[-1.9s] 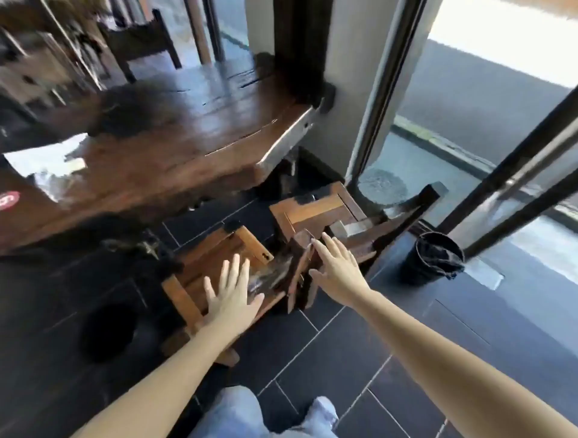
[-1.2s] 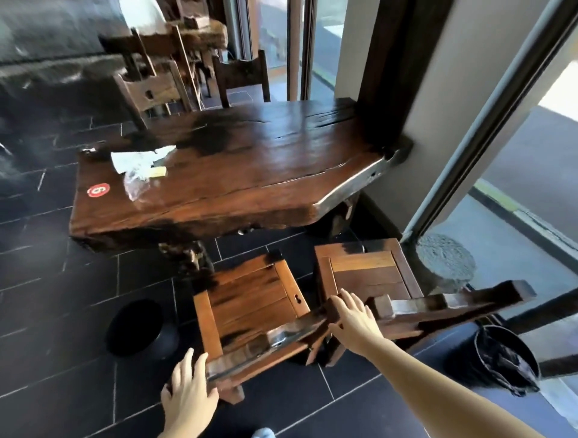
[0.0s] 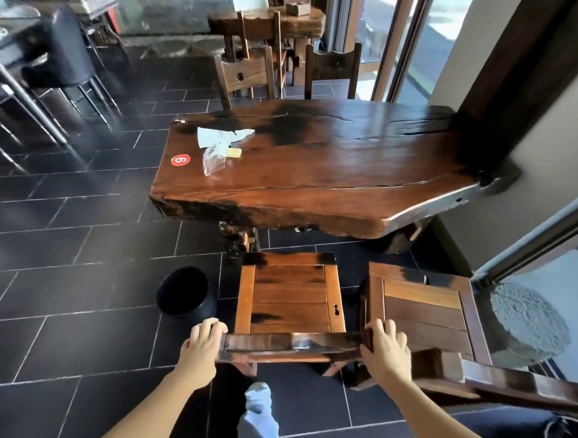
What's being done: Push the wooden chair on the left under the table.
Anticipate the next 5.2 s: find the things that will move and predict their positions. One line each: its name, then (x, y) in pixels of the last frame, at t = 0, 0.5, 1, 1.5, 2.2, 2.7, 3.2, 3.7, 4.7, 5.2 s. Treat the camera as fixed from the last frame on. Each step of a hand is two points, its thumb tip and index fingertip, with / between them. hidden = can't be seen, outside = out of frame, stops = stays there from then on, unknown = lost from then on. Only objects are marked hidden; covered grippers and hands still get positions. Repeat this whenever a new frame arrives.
wooden chair with orange-brown seat: (290, 316) (287, 312) (293, 272) (295, 271) (295, 275) (297, 275) stops
wooden chair with one yellow seat slat: (429, 334) (429, 334) (429, 334) (429, 334) (429, 334) (429, 334) (429, 334) (429, 334) (434, 347) (418, 310)
left hand: (213, 354)/(227, 326) (210, 352)/(222, 323) (232, 303)/(238, 282) (244, 298)/(247, 275) (236, 303)/(241, 278) (256, 291)/(248, 275) (392, 274)/(386, 244) (486, 333)/(465, 301) (466, 373)/(453, 372) (453, 329)/(449, 329)
right hand: (361, 343)/(367, 326) (358, 351)/(364, 335) (360, 290)/(363, 275) (366, 279)/(370, 263) (372, 292)/(369, 266) (356, 279)/(362, 264) (399, 283)/(405, 252) (544, 334)/(546, 299) outside (576, 313)/(572, 299)

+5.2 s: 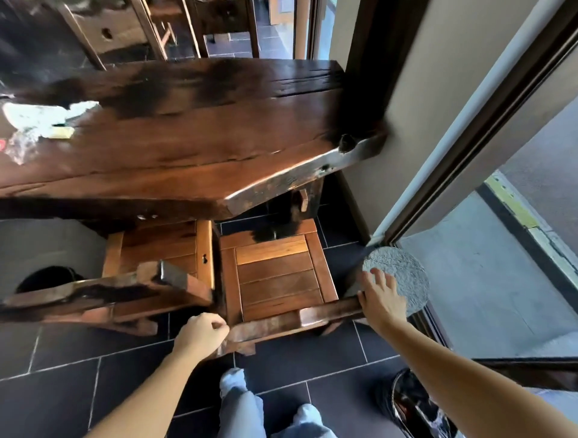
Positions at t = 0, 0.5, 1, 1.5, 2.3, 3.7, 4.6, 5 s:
wooden chair with one yellow seat slat: (278, 291) (274, 302) (271, 262) (270, 258) (266, 258) (262, 256) stops
left hand: (225, 327)/(229, 326) (220, 345)/(225, 339) (217, 283)/(230, 281) (209, 253)/(219, 257) (218, 264)/(224, 256) (212, 270)/(210, 263) (191, 280)/(199, 259) (196, 278)/(203, 258)
right hand: (361, 292)/(364, 276) (358, 289)/(353, 277) (341, 237)/(343, 231) (331, 222)/(334, 228) (331, 248)/(331, 231) (245, 276)/(227, 256) (255, 268)/(237, 253) (287, 241)/(289, 237)

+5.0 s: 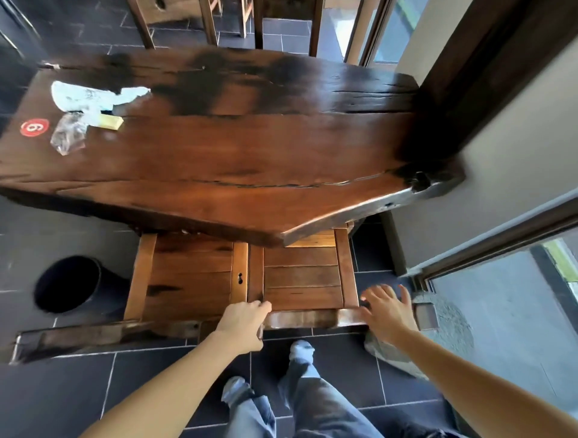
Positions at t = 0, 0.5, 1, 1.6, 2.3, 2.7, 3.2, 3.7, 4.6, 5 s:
wooden chair with orange-brown seat: (185, 294) (185, 294) (185, 294) (177, 295) (168, 294) (166, 301) (170, 297) (182, 303) stops
left hand: (259, 337)/(266, 311) (270, 333)/(276, 305) (240, 300)/(237, 292) (77, 347)/(86, 324) (32, 353)/(64, 315) (34, 366)/(65, 325) (89, 334)/(87, 332) (265, 333)/(260, 304) (250, 355)/(256, 315) (249, 359)/(255, 322)
right hand: (361, 305)/(361, 298) (394, 304)/(382, 297) (315, 290)/(311, 293) (182, 320)/(217, 311) (208, 355)/(208, 324) (214, 364)/(212, 330) (201, 310)/(211, 308) (314, 332)/(305, 300) (341, 332)/(328, 316) (346, 337)/(327, 322)

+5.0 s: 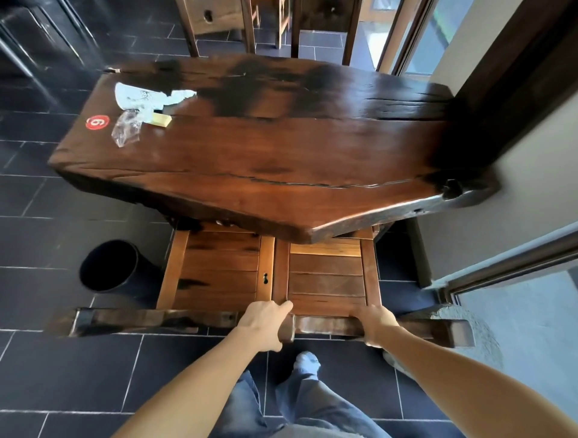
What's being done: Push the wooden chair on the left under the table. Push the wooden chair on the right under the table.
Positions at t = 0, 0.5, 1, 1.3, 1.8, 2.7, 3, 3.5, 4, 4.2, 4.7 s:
wooden chair with orange-brown seat: (217, 284) (217, 284) (198, 285) (189, 285) (186, 290) (202, 292) (185, 93) stops
left hand: (277, 340)/(285, 306) (280, 343)/(285, 311) (108, 333)/(135, 301) (84, 334)/(100, 316) (78, 344)/(93, 326) (99, 360)/(99, 318) (95, 326)/(93, 296) outside outside outside outside
right hand: (371, 332)/(352, 316) (370, 341)/(357, 322) (227, 338)/(248, 313) (251, 339)/(249, 308) (256, 344)/(248, 313) (235, 349)/(245, 318) (184, 312)/(199, 284) outside outside outside outside

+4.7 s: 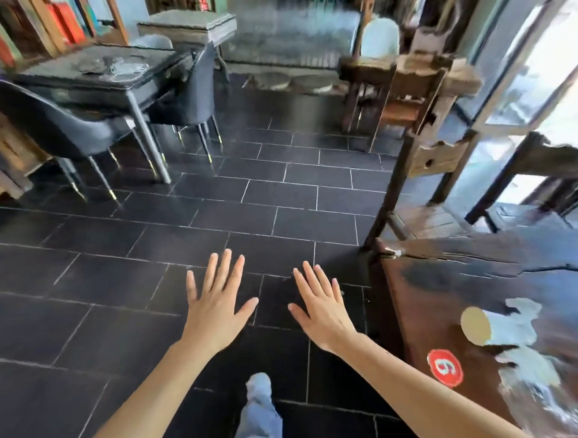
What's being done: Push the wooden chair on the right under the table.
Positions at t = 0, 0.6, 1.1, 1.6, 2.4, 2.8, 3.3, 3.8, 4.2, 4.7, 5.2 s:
wooden chair with brown carved backrest: (429, 199) (429, 199) (429, 199) (429, 199) (429, 199) (436, 197) (442, 204) (460, 222) (468, 223) (473, 215) (474, 215)
left hand: (255, 294)/(237, 254) (343, 161)/(345, 137) (366, 120)/(368, 105) (406, 107)/(417, 95) (456, 125)/(478, 124) (461, 132)/(478, 136) (471, 141)/(481, 144) (499, 157)/(511, 162) (512, 159)/(520, 167) (524, 158)/(530, 164) (525, 160)/(530, 165)
right hand: (292, 301)/(298, 267) (355, 175)/(370, 159) (382, 123)/(394, 112) (416, 123)/(430, 121) (449, 140)/(464, 146) (417, 141)/(422, 146) (417, 149)/(426, 154) (436, 162)/(444, 168) (447, 161)/(454, 167) (455, 152)/(462, 155) (454, 154)/(460, 159)

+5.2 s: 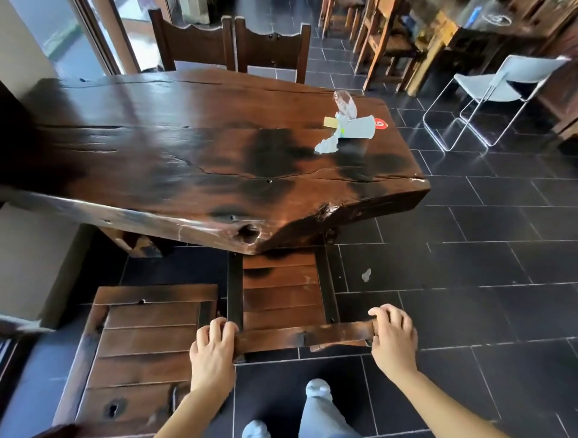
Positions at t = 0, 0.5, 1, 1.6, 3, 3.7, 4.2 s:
wooden chair with brown carved backrest: (284, 307) (278, 287) (278, 286) (282, 288) (281, 294) stops
left hand: (229, 356)/(236, 327) (216, 322)/(225, 294) (216, 322)/(222, 295) (225, 332)/(234, 301) (191, 353)/(167, 323) outside outside
right hand: (379, 341)/(372, 315) (357, 312)/(355, 289) (356, 312)/(354, 289) (366, 311)/(361, 294) (306, 302)/(302, 285) outside/(109, 406) outside

